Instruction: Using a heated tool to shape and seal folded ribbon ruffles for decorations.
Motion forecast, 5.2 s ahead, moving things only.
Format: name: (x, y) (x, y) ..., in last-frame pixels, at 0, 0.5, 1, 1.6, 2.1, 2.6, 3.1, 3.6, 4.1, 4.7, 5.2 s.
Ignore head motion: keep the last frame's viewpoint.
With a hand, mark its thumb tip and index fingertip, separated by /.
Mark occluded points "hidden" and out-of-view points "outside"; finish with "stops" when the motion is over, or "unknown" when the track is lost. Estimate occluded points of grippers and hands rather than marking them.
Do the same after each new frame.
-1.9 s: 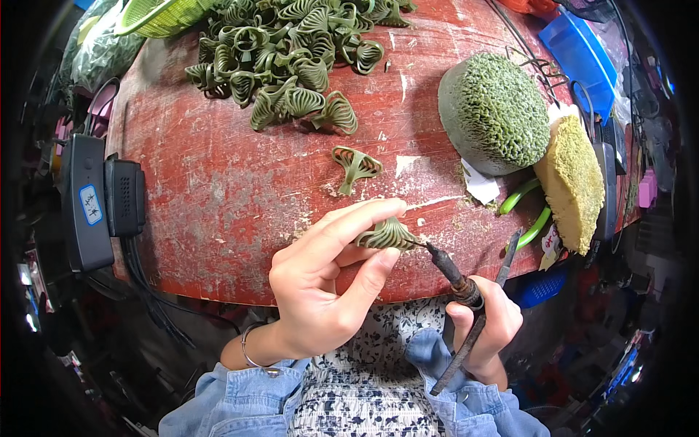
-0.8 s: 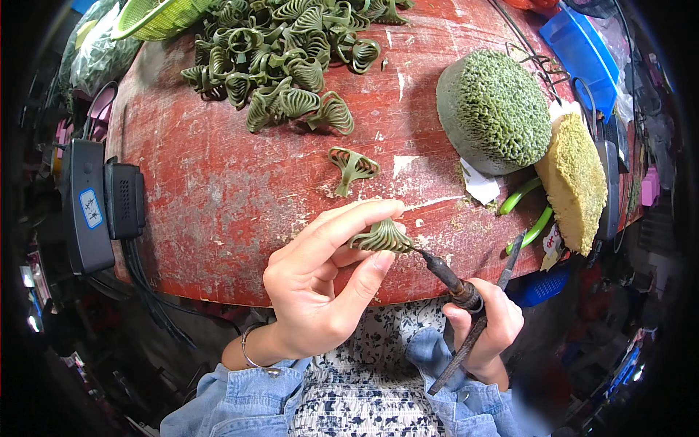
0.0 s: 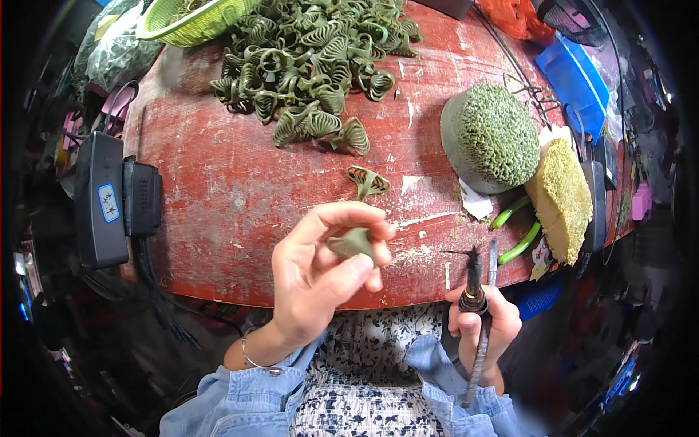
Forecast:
soldering iron: (473, 293) (498, 285) (528, 288) (522, 269) (519, 298) (508, 321) (514, 347) (509, 324) (496, 308) (486, 335) (521, 370)
flat metal file blade: (484, 330) (508, 316) (512, 314) (529, 285) (517, 292) (507, 313) (510, 334) (514, 300) (507, 260) (512, 291) (519, 357)
green ribbed ruffle piece: (353, 245) (339, 228) (338, 273) (354, 273) (356, 285) (355, 286) (354, 287) (355, 287) (337, 284) (354, 306) (376, 329)
green ribbed ruffle piece: (367, 181) (369, 202) (398, 265) (400, 255) (401, 273) (402, 277) (401, 279) (400, 283) (420, 284) (406, 297) (419, 329)
left hand: (367, 254)/(377, 227) (376, 221)/(365, 212) (407, 278)/(397, 243) (409, 284)/(414, 233) (397, 288)/(413, 244) (397, 291)/(412, 254) (403, 292)/(413, 257) (407, 295)/(401, 230) (380, 277)/(385, 223) (412, 323)/(420, 272) (439, 356)/(452, 294)
right hand: (443, 318)/(458, 292) (457, 296)/(458, 270) (499, 305)/(468, 254) (484, 267)/(478, 246) (453, 285)/(448, 275) (439, 289)/(444, 273) (454, 306)/(461, 286) (463, 301)/(459, 293) (432, 302)/(426, 292) (410, 326)/(415, 304) (477, 349)/(466, 318)

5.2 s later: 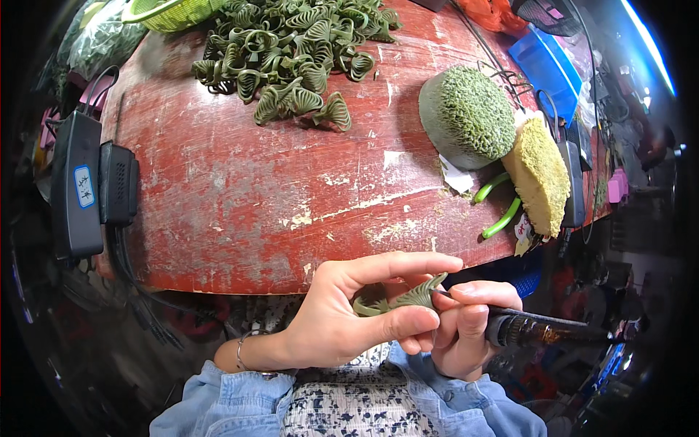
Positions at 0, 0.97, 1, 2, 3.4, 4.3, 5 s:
soldering iron: (526, 330) (525, 333) (526, 335) (521, 307) (526, 296) (445, 260) (438, 263)
flat metal file blade: (522, 317) (519, 314) (519, 316) (523, 282) (531, 277) (464, 308) (461, 310)
green ribbed ruffle piece: (370, 304) (366, 304) (366, 305) (364, 302) (366, 290) (329, 248) (329, 246)
green ribbed ruffle piece: (418, 295) (414, 292) (414, 293) (414, 278) (427, 269) (379, 220) (377, 219)
left hand: (444, 321)/(443, 263) (433, 322)/(434, 260) (431, 320)/(432, 259) (427, 303)/(425, 247) (432, 313)/(424, 253) (375, 237)/(371, 200) (366, 236)/(373, 197)
right hand: (478, 314)/(462, 284) (489, 301)/(476, 277) (491, 296)/(474, 275) (481, 274)/(473, 260) (481, 262)/(486, 238) (427, 287)/(449, 263) (412, 289)/(446, 261)

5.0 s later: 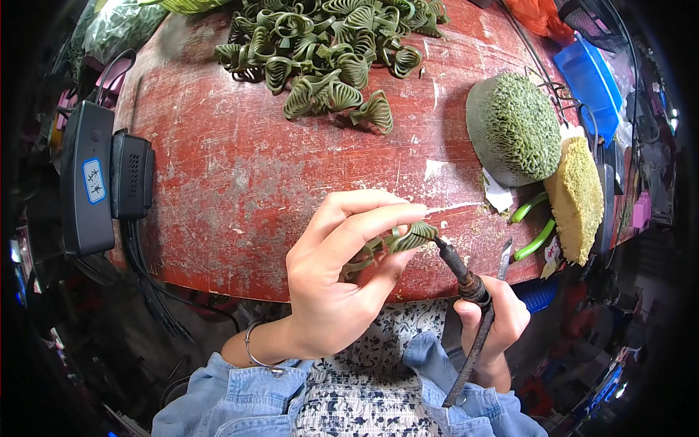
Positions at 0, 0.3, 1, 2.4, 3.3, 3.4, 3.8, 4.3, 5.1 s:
soldering iron: (466, 281) (476, 284) (465, 284) (471, 284) (470, 287) (469, 287) (466, 285) (474, 288) (498, 273)
flat metal file blade: (482, 332) (484, 333) (482, 329) (483, 330) (485, 330) (485, 330) (482, 331) (485, 330) (501, 328)
green ribbed ruffle piece: (413, 236) (412, 237) (412, 234) (409, 235) (408, 234) (407, 234) (407, 236) (407, 234) (397, 231)
left hand: (399, 251)/(412, 213) (404, 252)/(409, 214) (395, 251)/(412, 211) (394, 248)/(408, 212) (388, 249)/(404, 208) (387, 249)/(406, 209) (387, 249)/(405, 212) (392, 247)/(405, 210) (395, 248)/(392, 201)
right hand: (437, 305)/(474, 279) (444, 309)/(476, 284) (438, 307)/(474, 282) (443, 305)/(476, 283) (442, 308)/(477, 284) (442, 308)/(476, 283) (439, 305)/(475, 281) (445, 306)/(479, 282) (462, 299)/(481, 278)

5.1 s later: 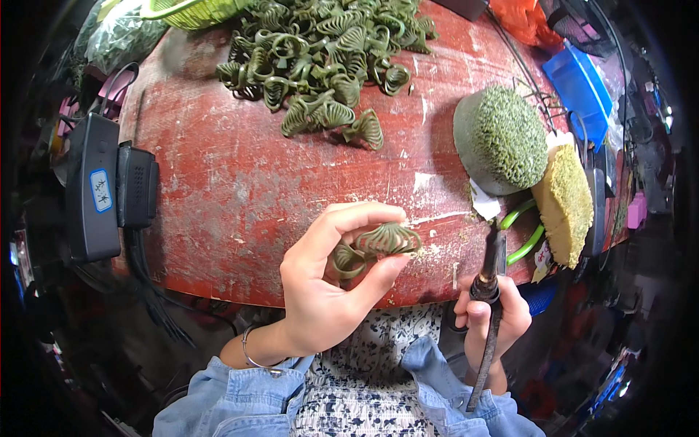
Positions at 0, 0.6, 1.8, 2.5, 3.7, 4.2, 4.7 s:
soldering iron: (487, 277) (386, 98) (551, 300) (542, 316) (528, 310) (494, 302) (492, 285)
flat metal file blade: (491, 330) (421, 186) (538, 297) (523, 309) (526, 296) (517, 266) (506, 253)
green ribbed ruffle piece: (347, 260) (303, 263) (335, 289) (332, 288) (345, 279) hidden hidden
green ribbed ruffle piece: (388, 239) (317, 260) (365, 276) (367, 277) (373, 272) (373, 273) (381, 291)
green ribbed ruffle piece: (365, 129) (362, 143) (402, 265) (403, 275) (407, 255) (417, 258) (425, 266)
left hand: (387, 256)/(383, 212) (339, 244)/(338, 255) (406, 291)/(409, 238) (401, 289)/(414, 252) (415, 293)/(408, 228) (418, 288)/(427, 227) (412, 287)/(429, 239)
right hand: (452, 303)/(471, 283) (374, 145)/(375, 123) (480, 279)/(477, 271) (455, 291)/(455, 273) (465, 287)/(458, 283) (434, 288)/(440, 262) (436, 278)/(436, 262)

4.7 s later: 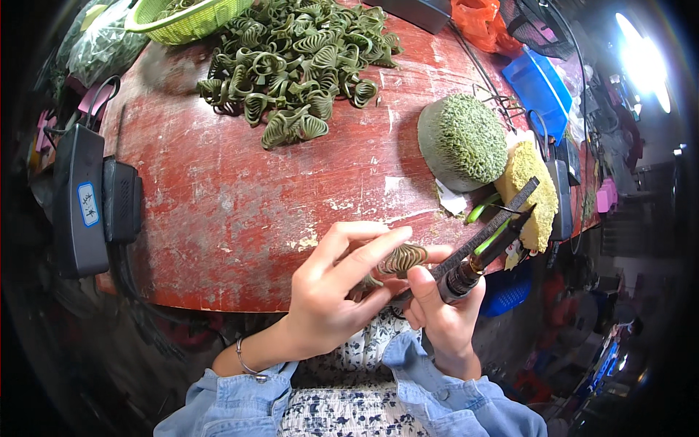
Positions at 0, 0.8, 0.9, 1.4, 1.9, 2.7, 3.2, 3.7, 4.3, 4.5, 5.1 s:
soldering iron: (467, 271) (491, 278) (491, 278) (494, 277) (569, 286) (541, 257) (447, 278) stops
flat metal file blade: (476, 240) (480, 248) (480, 247) (481, 253) (555, 290) (517, 315) (460, 319) stops
green ribbed ruffle piece: (364, 286) (362, 286) (361, 286) (362, 283) (360, 278) (349, 273) (350, 265) stops
green ribbed ruffle piece: (402, 259) (412, 270) (412, 270) (413, 273) (407, 267) (391, 262) (390, 244) stops
left hand: (392, 281)/(404, 233) (413, 309)/(402, 252) (413, 309)/(403, 253) (402, 294)/(409, 249) (403, 285)/(407, 247) (389, 277)/(384, 239) (390, 262)/(389, 219) (390, 257)/(386, 215) stops
right hand: (414, 270)/(412, 256) (424, 285)/(424, 276) (425, 286)/(422, 278) (430, 285)/(422, 269) (531, 272)/(538, 271) (527, 271)/(534, 267) (427, 295)/(449, 277) stops

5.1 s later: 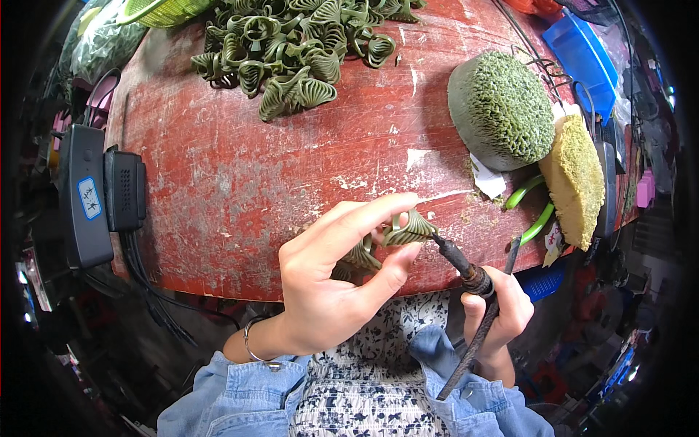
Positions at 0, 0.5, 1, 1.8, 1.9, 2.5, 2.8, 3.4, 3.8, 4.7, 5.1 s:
soldering iron: (472, 275) (476, 280) (585, 251) (470, 282) (471, 280) (502, 279) (580, 243) (481, 278) (475, 275) (575, 276) (479, 277)
flat metal file blade: (484, 326) (484, 325) (558, 309) (478, 331) (479, 330) (492, 331) (552, 304) (485, 327) (484, 324) (535, 339) (484, 325)
left hand: (406, 250)/(401, 200) (398, 252)/(401, 200) (396, 251)/(399, 203) (399, 254)/(400, 204) (399, 254)/(400, 204) (401, 248)/(400, 201) (397, 251)/(400, 202) (398, 247)/(399, 200) (401, 253)/(403, 201) (407, 252)/(403, 202) (392, 245)/(396, 199)
right hand: (448, 294)/(479, 271) (454, 298)/(481, 274) (578, 263)/(579, 266) (443, 299)/(479, 274) (443, 298)/(478, 273) (479, 292)/(497, 272) (573, 255)/(571, 254) (452, 296)/(485, 271) (447, 292)/(484, 270) (569, 285)/(560, 273) (451, 293)/(484, 271)

